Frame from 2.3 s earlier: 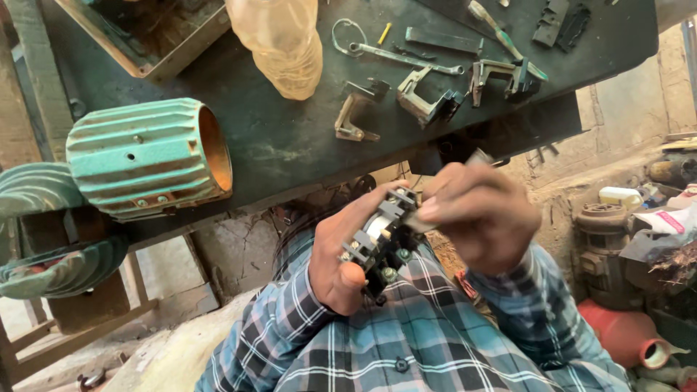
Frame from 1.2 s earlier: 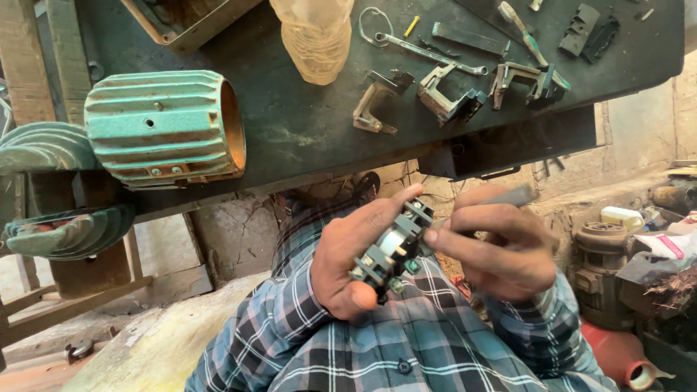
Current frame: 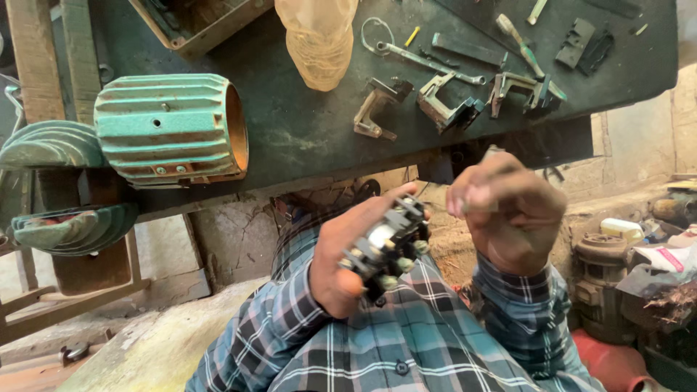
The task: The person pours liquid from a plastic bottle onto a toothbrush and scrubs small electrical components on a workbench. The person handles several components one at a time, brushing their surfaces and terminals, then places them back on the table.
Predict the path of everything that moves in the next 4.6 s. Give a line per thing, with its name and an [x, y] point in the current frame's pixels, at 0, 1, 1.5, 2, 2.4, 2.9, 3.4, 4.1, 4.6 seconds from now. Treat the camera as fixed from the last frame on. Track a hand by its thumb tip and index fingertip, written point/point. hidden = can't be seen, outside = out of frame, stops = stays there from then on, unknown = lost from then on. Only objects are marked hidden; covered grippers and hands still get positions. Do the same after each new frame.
black electrical relay block: [387, 248] [387, 250] [391, 256] [386, 256] [376, 248] [375, 239] [380, 223] [371, 229] [375, 224]
flat grey abrasive strip: [476, 183] [432, 208] [439, 232] [436, 231] [423, 207] [433, 224] [436, 201] [379, 228] [385, 229]
left hand: [356, 282]/[407, 182] [342, 238]/[417, 198] [336, 227]/[423, 217] [332, 231]/[418, 215] [316, 226]/[408, 216] [313, 203]/[401, 196] [321, 193]/[391, 176] [342, 219]/[371, 167] [353, 222]/[363, 162]
right hand: [471, 201]/[476, 192] [435, 188]/[431, 174] [445, 211]/[437, 193] [434, 214]/[431, 199] [431, 215]/[438, 198] [432, 208]/[432, 201] [441, 200]/[438, 188] [398, 235]/[380, 227] [402, 225]/[384, 220]

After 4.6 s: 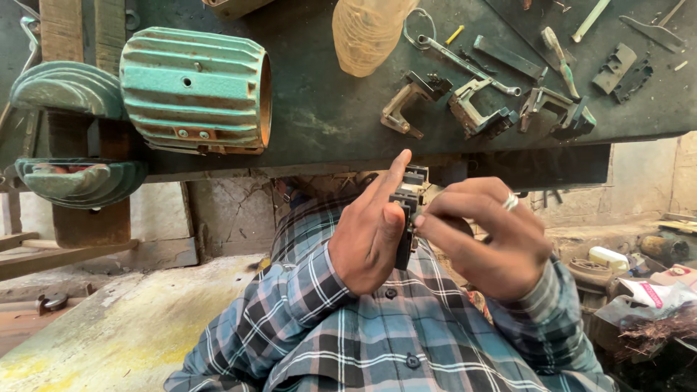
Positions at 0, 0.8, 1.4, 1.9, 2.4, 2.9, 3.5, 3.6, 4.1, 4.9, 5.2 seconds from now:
black electrical relay block: [408, 216] [415, 216] [414, 214] [412, 210] [418, 213] [419, 218] [422, 219] [424, 221] [372, 203] [380, 201] [400, 209]
flat grey abrasive strip: [418, 222] [458, 236] [424, 241] [423, 237] [429, 234] [452, 249] [425, 247] hidden hidden hidden hidden
left hand: [394, 209]/[400, 151] [400, 231]/[410, 151] [406, 236]/[407, 151] [405, 231]/[405, 151] [410, 228]/[416, 157] [403, 235]/[419, 158] [413, 238]/[422, 161] [419, 241]/[425, 164] [396, 187]/[389, 164] [388, 198]/[387, 166] [392, 214]/[407, 176]
right hand: [435, 221]/[421, 212] [463, 237]/[476, 226] [428, 258]/[433, 243] [418, 251]/[422, 239] [421, 253]/[427, 239] [465, 263]/[467, 247] [420, 271]/[427, 256] [430, 279]/[436, 256] [456, 265]/[460, 256] [428, 256]/[427, 242] [419, 260]/[421, 244]

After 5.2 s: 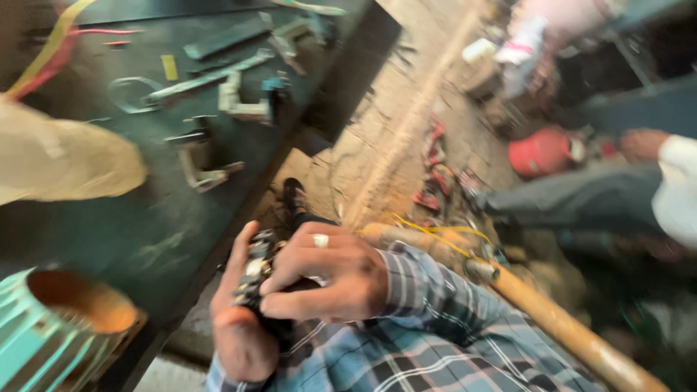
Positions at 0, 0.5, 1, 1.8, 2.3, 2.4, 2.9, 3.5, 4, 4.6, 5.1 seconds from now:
black electrical relay block: [258, 275] [275, 259] [275, 252] [265, 264] [261, 269] [260, 273] [256, 277] [257, 274] [280, 257] [258, 272] [256, 271]
flat grey abrasive strip: hidden hidden hidden hidden hidden hidden hidden [291, 241] [264, 257] [255, 272] [258, 271]
left hand: [227, 321]/[254, 226] [249, 306]/[256, 216] [252, 296]/[246, 207] [243, 291]/[238, 217] [236, 298]/[232, 222] [235, 297]/[229, 221] [235, 300]/[220, 220] [227, 293]/[228, 215] [196, 267]/[271, 200] [202, 294]/[226, 211] [212, 298]/[224, 215]
right hand: [308, 300]/[284, 302] [300, 287]/[283, 286] [307, 274]/[284, 278] [291, 270]/[274, 269] [289, 269]/[270, 277] [297, 268]/[279, 272] [285, 258]/[264, 263] [289, 225]/[289, 222] [269, 251]/[263, 242] [264, 260]/[253, 266] [267, 257]/[255, 268]

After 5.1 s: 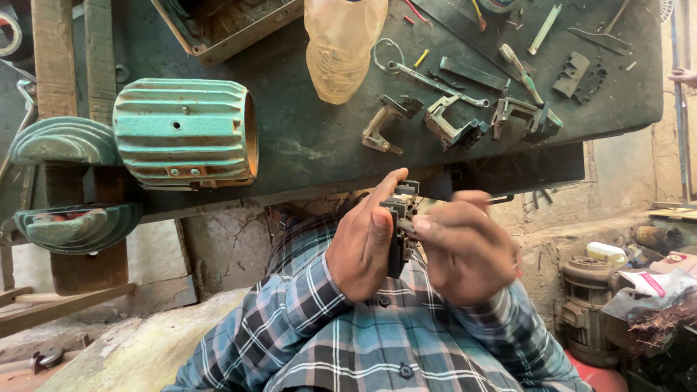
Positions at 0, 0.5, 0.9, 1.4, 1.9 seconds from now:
flat grey abrasive strip: [408, 225] [476, 204] [442, 213] [418, 222] [405, 223]
left hand: [384, 214]/[399, 171] [352, 182]/[415, 188] [353, 186]/[414, 187] [364, 206]/[399, 170] [368, 212]/[397, 170]
right hand: [417, 222]/[419, 222] [471, 211]/[475, 202] [441, 223]/[457, 209] [419, 232]/[419, 230] [404, 231]/[400, 230]

